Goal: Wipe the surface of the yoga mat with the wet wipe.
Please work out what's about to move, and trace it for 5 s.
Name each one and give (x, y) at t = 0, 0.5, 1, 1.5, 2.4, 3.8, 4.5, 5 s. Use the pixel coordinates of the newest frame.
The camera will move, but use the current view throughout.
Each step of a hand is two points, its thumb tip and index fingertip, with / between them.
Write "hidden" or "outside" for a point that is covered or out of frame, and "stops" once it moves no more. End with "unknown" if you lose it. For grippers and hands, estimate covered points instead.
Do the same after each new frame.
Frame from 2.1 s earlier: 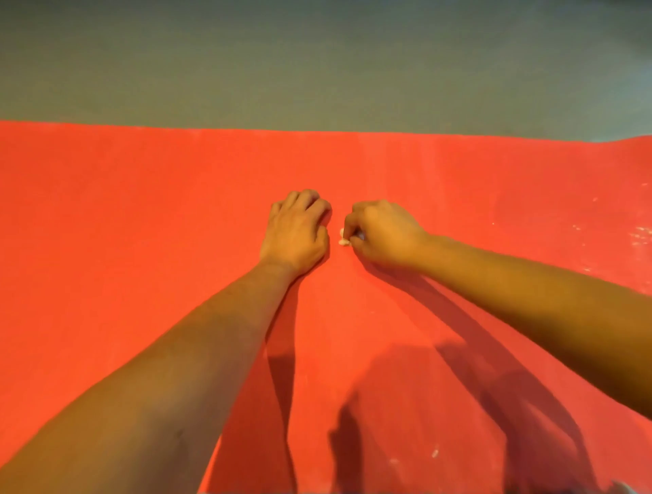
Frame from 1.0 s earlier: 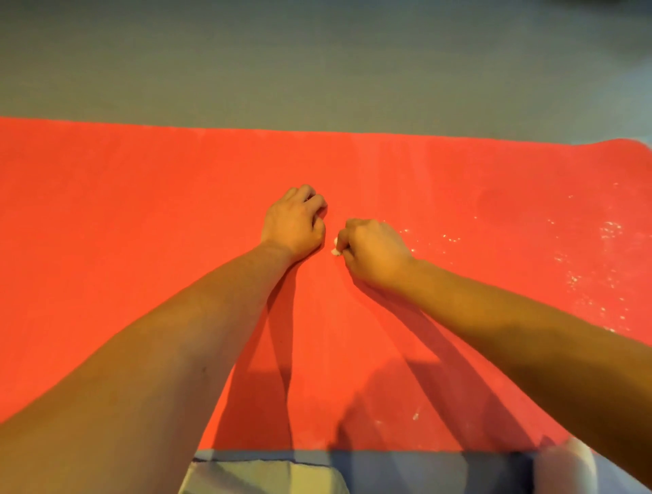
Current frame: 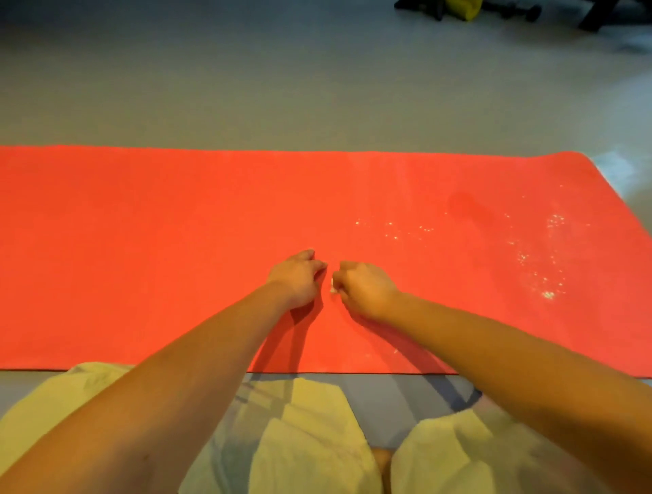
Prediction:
small crumpled white wet wipe: (333, 286) (341, 347) (344, 353) (348, 323) (346, 308) (346, 228) (349, 206) (350, 219)
left hand: (321, 275)/(325, 264) (324, 317)/(323, 283) (332, 335)/(321, 288) (331, 326)/(331, 264) (330, 309)/(328, 242) (335, 273)/(332, 222) (334, 260)/(333, 212) (343, 216)/(337, 209)
right hand: (340, 289)/(338, 288) (352, 345)/(351, 344) (353, 349)/(354, 350) (354, 324)/(355, 326) (354, 314)/(351, 314) (356, 234)/(350, 234) (357, 211)/(351, 211) (361, 222)/(352, 224)

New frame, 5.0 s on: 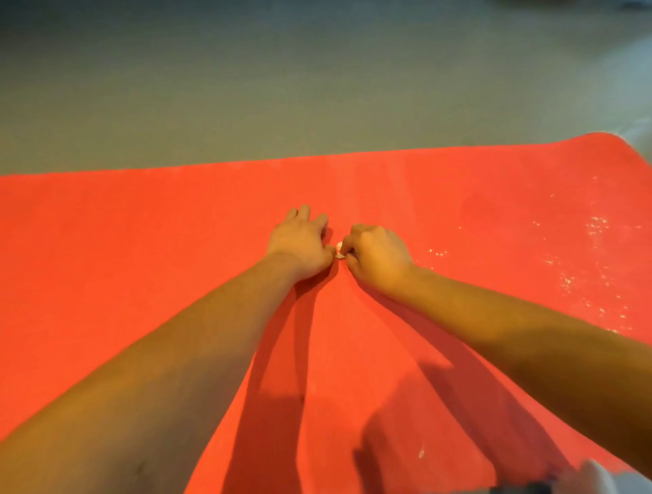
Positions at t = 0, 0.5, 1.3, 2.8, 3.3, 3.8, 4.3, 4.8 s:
small crumpled white wet wipe: (339, 251) (330, 166) (327, 160) (347, 234) (347, 243) (368, 349) (370, 396) (377, 413)
left hand: (329, 246)/(320, 235) (326, 254)/(322, 226) (325, 252)/(321, 226) (318, 246)/(320, 231) (319, 245)/(321, 236) (328, 284)/(327, 275) (341, 370)/(337, 354) (377, 481)/(345, 416)
right hand: (354, 253)/(342, 256) (335, 172)/(336, 168) (336, 163)/(334, 158) (359, 239)/(348, 242) (358, 246)/(348, 248) (386, 358)/(374, 360) (379, 398)/(377, 393) (386, 416)/(382, 405)

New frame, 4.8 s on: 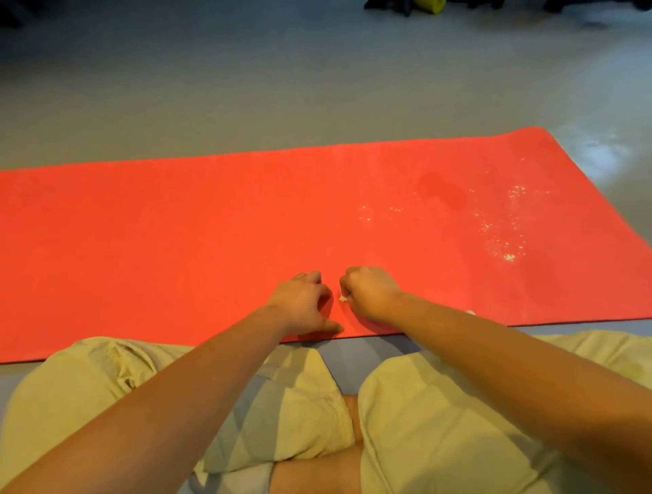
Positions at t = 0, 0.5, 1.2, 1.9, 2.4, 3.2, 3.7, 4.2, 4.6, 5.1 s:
small crumpled white wet wipe: (343, 297) (359, 311) (338, 310) (319, 309) (315, 296) (306, 259) (307, 239) (308, 232) (307, 196) (309, 172)
red yoga mat: (247, 240) (249, 235) (243, 220) (206, 225) (207, 230) stops
left hand: (340, 330)/(324, 302) (327, 329)/(327, 304) (286, 287)/(318, 273) (262, 321)/(273, 300) (300, 313)/(298, 269) (294, 297)/(298, 245) (298, 281)/(298, 239) (298, 241)/(297, 221) (298, 227)/(297, 207) (298, 213)/(296, 196)
right hand: (348, 298)/(347, 294) (359, 311)/(357, 306) (372, 311)/(359, 297) (326, 315)/(320, 306) (322, 294)/(318, 292) (314, 260)/(314, 260) (315, 239)/(314, 240) (316, 237)/(314, 238) (315, 198)/(313, 201) (318, 173)/(314, 174)

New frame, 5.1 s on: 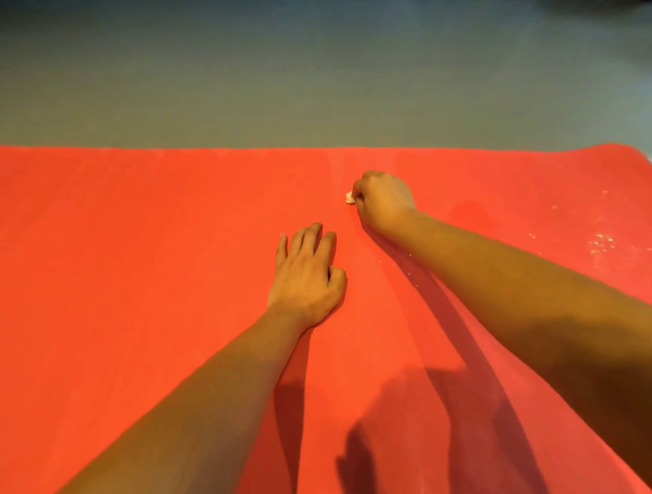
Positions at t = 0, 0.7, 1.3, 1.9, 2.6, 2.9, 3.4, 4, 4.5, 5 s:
small crumpled white wet wipe: (349, 198) (353, 154) (359, 151) (363, 180) (368, 235) (364, 232) (366, 245) (387, 382) outside outside
left hand: (334, 268)/(330, 236) (355, 235)/(346, 204) (359, 235)/(349, 204) (352, 234)/(344, 210) (337, 228)/(342, 223) (342, 233)/(342, 227) (345, 245)/(343, 240) (353, 343)/(354, 314) (377, 438)/(366, 360) (372, 464)/(366, 364)
right hand: (364, 201)/(357, 202) (363, 157)/(361, 156) (371, 154)/(366, 154) (375, 182)/(369, 183) (382, 240)/(375, 240) (376, 237)/(372, 241) (377, 246)/(376, 247) (401, 383)/(400, 384) outside outside

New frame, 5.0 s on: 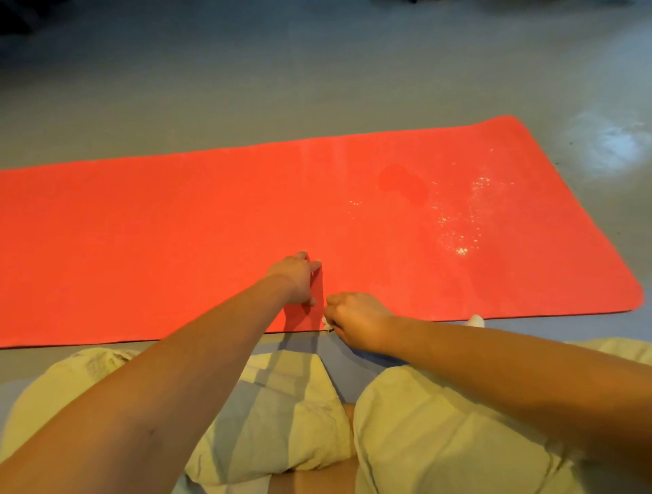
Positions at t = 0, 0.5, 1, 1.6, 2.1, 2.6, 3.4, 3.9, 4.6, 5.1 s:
small crumpled white wet wipe: (328, 324) (329, 306) (333, 306) (334, 270) (334, 237) (334, 196) (331, 155) (329, 159) (334, 163) (335, 162)
left hand: (318, 307)/(317, 262) (315, 307)/(317, 255) (318, 293)/(320, 246) (318, 279)/(322, 217) (322, 253)/(319, 210) (326, 240)/(323, 203) (329, 200)/(327, 183) stops
right hand: (341, 321)/(339, 324) (340, 304)/(336, 307) (345, 307)/(341, 308) (340, 273)/(342, 271) (340, 236)/(342, 238) (345, 196)/(339, 197) (337, 156)/(335, 155) (338, 161)/(336, 162) (342, 165)/(340, 167) (344, 165)/(340, 166)

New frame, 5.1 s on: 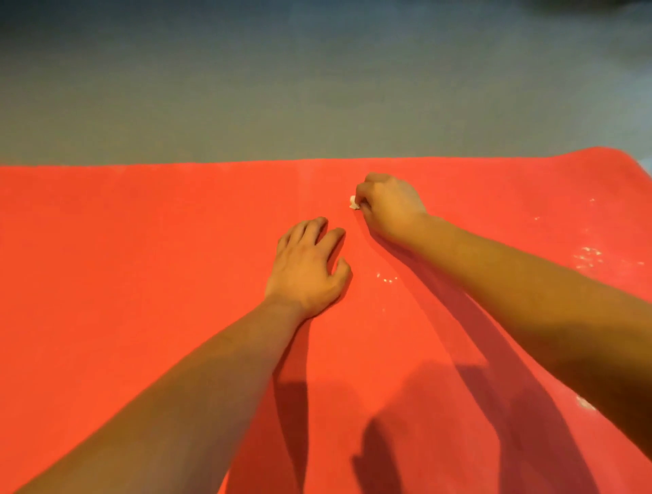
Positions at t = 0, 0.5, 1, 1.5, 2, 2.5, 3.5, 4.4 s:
small crumpled white wet wipe: (354, 203) (362, 225) (371, 295) (376, 330) (374, 294) (395, 422) outside (385, 306)
left hand: (341, 263)/(339, 235) (338, 267)/(337, 238) (339, 266)/(339, 240) (340, 264)/(336, 254) (347, 311)/(339, 303) (369, 420)/(348, 361) (372, 448)/(359, 336) (364, 402)/(363, 291)
right hand: (369, 209)/(362, 208) (379, 228)/(368, 228) (386, 304)/(377, 306) (393, 340)/(386, 340) (387, 299)/(382, 294) (415, 435)/(399, 430) outside (402, 314)/(397, 314)

